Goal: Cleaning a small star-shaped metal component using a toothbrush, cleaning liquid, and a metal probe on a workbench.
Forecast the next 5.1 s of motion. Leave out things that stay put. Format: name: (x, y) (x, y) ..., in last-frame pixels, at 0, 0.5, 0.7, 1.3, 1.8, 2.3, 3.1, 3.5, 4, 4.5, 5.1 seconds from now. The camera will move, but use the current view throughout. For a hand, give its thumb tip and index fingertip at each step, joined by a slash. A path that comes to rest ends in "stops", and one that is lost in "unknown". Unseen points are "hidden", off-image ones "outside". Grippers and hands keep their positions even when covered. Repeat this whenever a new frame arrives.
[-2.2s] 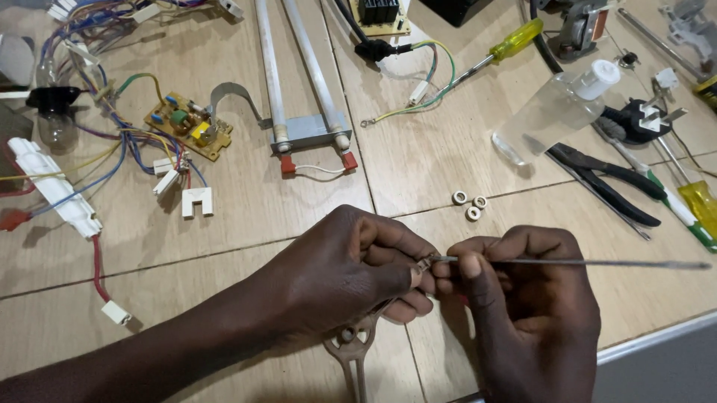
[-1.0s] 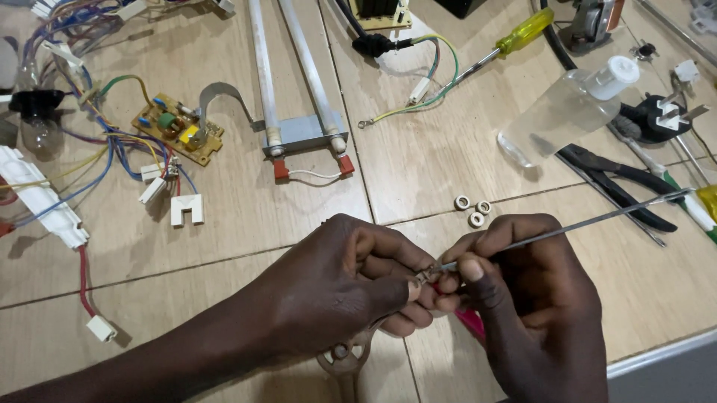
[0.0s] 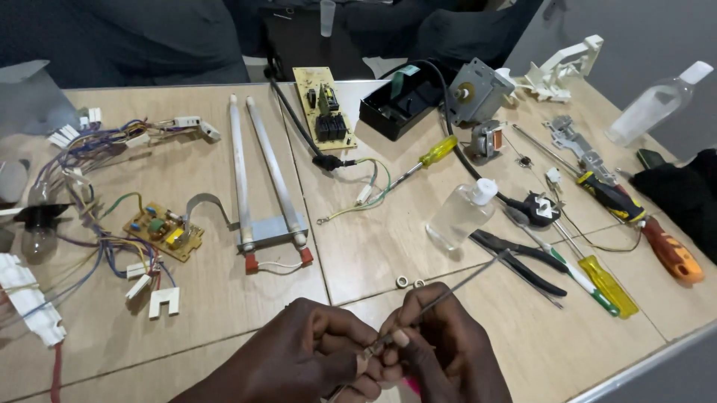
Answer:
three-armed star-shaped component: (336, 393) (331, 397) (331, 399) (326, 399) outside outside outside outside outside stops
thin metal probe: (444, 296) (448, 299) (451, 300) (502, 307) (502, 320) (516, 320) (472, 303) (464, 302) (459, 304) (446, 294) (445, 295)
pink toothbrush: (413, 385) (413, 385) (413, 385) (413, 385) (409, 332) (462, 302) stops
left hand: (360, 359)/(393, 355) (363, 361)/(391, 357) (368, 361)/(393, 358) (368, 354)/(382, 352) (359, 355)/(381, 347) (371, 344)/(383, 345) (368, 354)/(378, 354) (368, 354)/(378, 354) (360, 360)/(378, 357) (361, 359)/(375, 360) (355, 358)/(377, 362)
right hand: (397, 325)/(402, 326) (400, 326)/(405, 329) (403, 328)/(408, 326) (443, 309)/(440, 308) (437, 331)/(444, 329) (451, 320)/(458, 320) (414, 319)/(420, 314) (405, 323)/(411, 322) (407, 328)/(410, 323) (398, 322)/(401, 321) (400, 327)/(403, 321)

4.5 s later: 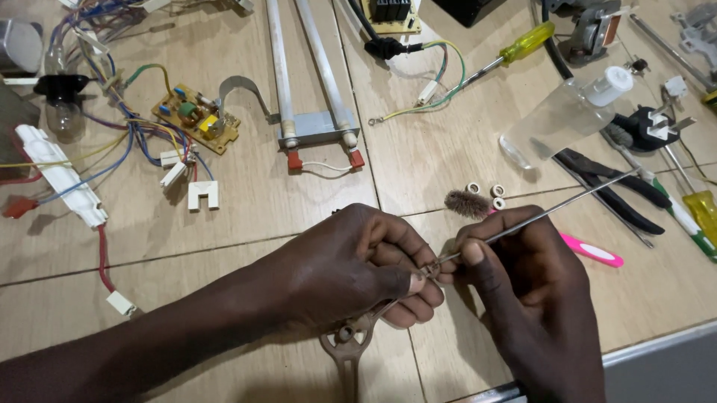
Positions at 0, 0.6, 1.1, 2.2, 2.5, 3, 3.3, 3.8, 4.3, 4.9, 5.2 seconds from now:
three-armed star-shaped component: (346, 337) (346, 337) (343, 337) (344, 337) (345, 338) (347, 338) (347, 338) (348, 333) (356, 324) (366, 314) (361, 310)
thin metal probe: (538, 216) (533, 218) (527, 221) (537, 223) (552, 222) (581, 255) (571, 252) (572, 249) (602, 236) (573, 269) (556, 276)
left hand: (422, 279)/(435, 281) (415, 277)/(438, 284) (412, 277)/(436, 285) (423, 275)/(429, 279) (410, 275)/(429, 276) (419, 277)/(429, 275) (414, 276)/(432, 273) (416, 289)/(432, 273) (505, 323)/(522, 318) (420, 242)/(432, 244) (403, 266)/(417, 237)
right hand: (469, 243)/(470, 243) (468, 249)/(471, 243) (471, 246)/(469, 241) (468, 249)/(470, 247) (458, 250)/(464, 249) (474, 258)/(480, 255) (463, 263)/(467, 254) (486, 247)/(493, 248) (510, 236)/(509, 241) (489, 245)/(508, 249) (470, 255)/(484, 248)

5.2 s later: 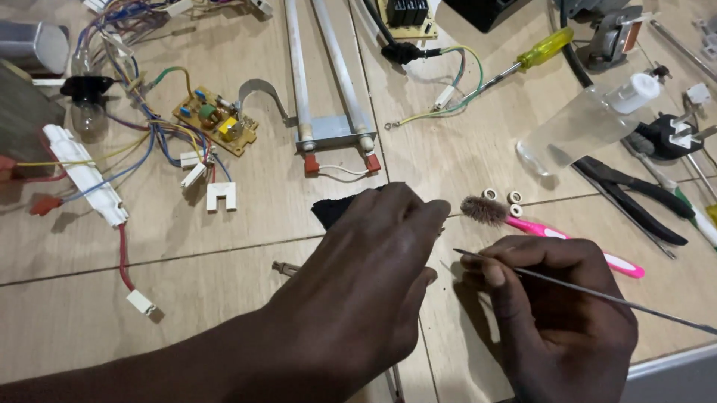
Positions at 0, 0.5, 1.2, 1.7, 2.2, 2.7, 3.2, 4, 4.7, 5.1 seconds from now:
three-armed star-shaped component: (381, 319) (384, 302) (385, 308) (381, 304) (376, 303) (365, 306) (368, 302) (370, 328) (366, 330) (365, 331)
thin metal probe: (585, 291) (575, 295) (555, 244) (551, 246) (553, 240) (577, 254) (598, 266) (618, 270) (597, 276) (593, 277)
left hand: (424, 276)/(439, 246) (415, 271)/(437, 231) (410, 269)/(419, 241) (408, 260)/(420, 243) (374, 318)/(370, 279) (430, 275)/(431, 255) (450, 277)/(448, 265) (459, 273)/(454, 263) (447, 272)/(449, 265) (450, 276)/(450, 271)
right hand: (493, 266)/(508, 259) (481, 260)/(491, 256) (474, 248)/(470, 236) (470, 260)/(466, 247) (526, 233)/(543, 232) (519, 234)/(531, 243) (514, 240)/(516, 245) (501, 254)/(505, 244) (478, 256)/(477, 253) (477, 260)/(474, 256)

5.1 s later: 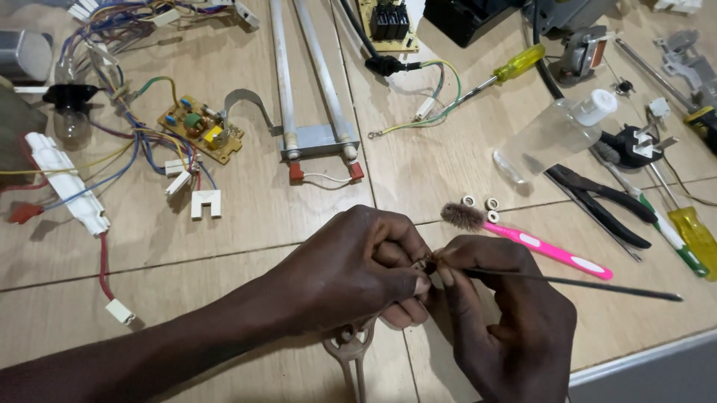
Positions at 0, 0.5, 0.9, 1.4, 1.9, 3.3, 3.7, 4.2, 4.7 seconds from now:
three-armed star-shaped component: (347, 337) (348, 341) (347, 339) (348, 339) (347, 340) (349, 340) (351, 339) (353, 341) (363, 322)
thin metal probe: (558, 281) (563, 279) (568, 273) (558, 275) (553, 268) (570, 285) (555, 281) (549, 274) (574, 305)
left hand: (428, 282)/(429, 277) (430, 281)/(428, 278) (430, 280)/(431, 275) (430, 285)/(432, 285) (430, 283)/(428, 279) (425, 281)/(429, 280) (430, 285)/(430, 282) (435, 285)/(430, 279) (467, 247)/(470, 252)
right hand: (454, 266)/(450, 263) (456, 266)/(451, 263) (458, 265)/(456, 258) (450, 265)/(450, 259) (447, 261)/(451, 257) (458, 261)/(460, 263) (458, 267)/(455, 272) (454, 268)/(455, 268) (523, 287)/(529, 281)

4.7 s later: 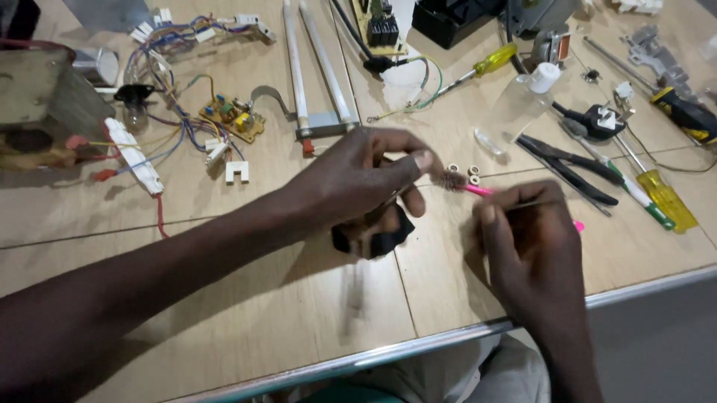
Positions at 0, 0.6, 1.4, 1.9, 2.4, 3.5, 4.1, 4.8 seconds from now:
three-armed star-shaped component: (361, 233) (343, 217) (362, 219) (363, 209) (369, 219) (334, 183) (385, 218) (379, 249)
thin metal probe: (521, 206) (460, 239) (453, 226) stops
pink toothbrush: (504, 199) (504, 199) (504, 234) (543, 261) (490, 236) (494, 248) (595, 292) (490, 247)
left hand: (434, 162)/(443, 177) (427, 151)/(426, 182) (443, 168)/(455, 189) (455, 155)/(469, 169) (472, 185)/(475, 215) (442, 97)/(455, 108) (459, 139)/(472, 184) (459, 214)/(473, 231)
right hand: (488, 207)/(494, 205) (472, 240)/(476, 239) (537, 263)/(513, 254) (564, 269)/(549, 269) (503, 256)/(504, 226) (506, 291)/(506, 251) (612, 303)/(595, 269) (511, 260)/(516, 240)

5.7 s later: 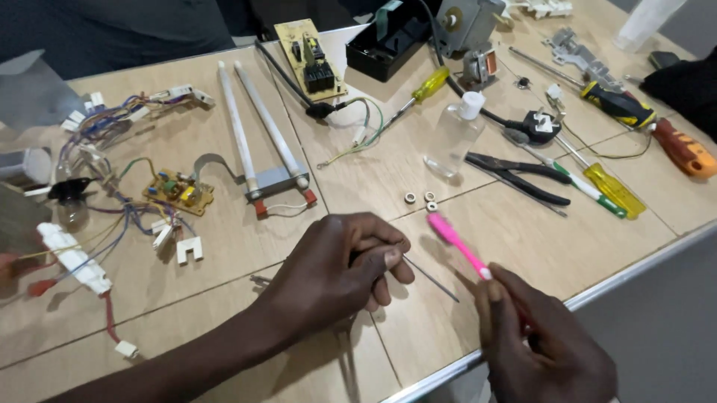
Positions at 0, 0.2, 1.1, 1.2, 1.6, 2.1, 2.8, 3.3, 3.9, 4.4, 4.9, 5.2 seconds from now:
three-armed star-shaped component: (339, 316) (337, 307) (313, 313) (314, 321) (312, 327) (310, 334) (258, 306) (284, 319) (292, 315) (309, 296) (310, 295) (317, 296)
pink toothbrush: (479, 266) (485, 280) (551, 340) (524, 338) (489, 309) (475, 293) (421, 256) (391, 213) stops
small black cloth: (329, 296) (329, 296) (329, 296) (329, 296) (329, 296) (329, 296) (329, 296) (345, 303) (455, 237) (422, 233) (409, 240) (416, 248)
left hand: (399, 254)/(409, 258) (399, 254)/(413, 262) (451, 277)/(471, 268) (447, 277)/(472, 273) (419, 260)/(434, 247) (410, 242)/(431, 233) (371, 183)/(387, 190) (390, 214)/(401, 217) (411, 246)/(401, 238) (399, 259)/(391, 249) (394, 263)/(384, 257) (405, 269)/(394, 263)
right hand: (489, 287)/(493, 264) (503, 293)/(495, 274) (569, 355)/(563, 318) (562, 330)/(552, 297) (514, 331)/(505, 296) (496, 303)/(491, 279) (447, 287)/(445, 251) (358, 299)/(361, 258) (499, 213)/(461, 214) (433, 251)/(431, 219) (423, 244)/(403, 245) (438, 259)/(416, 259)

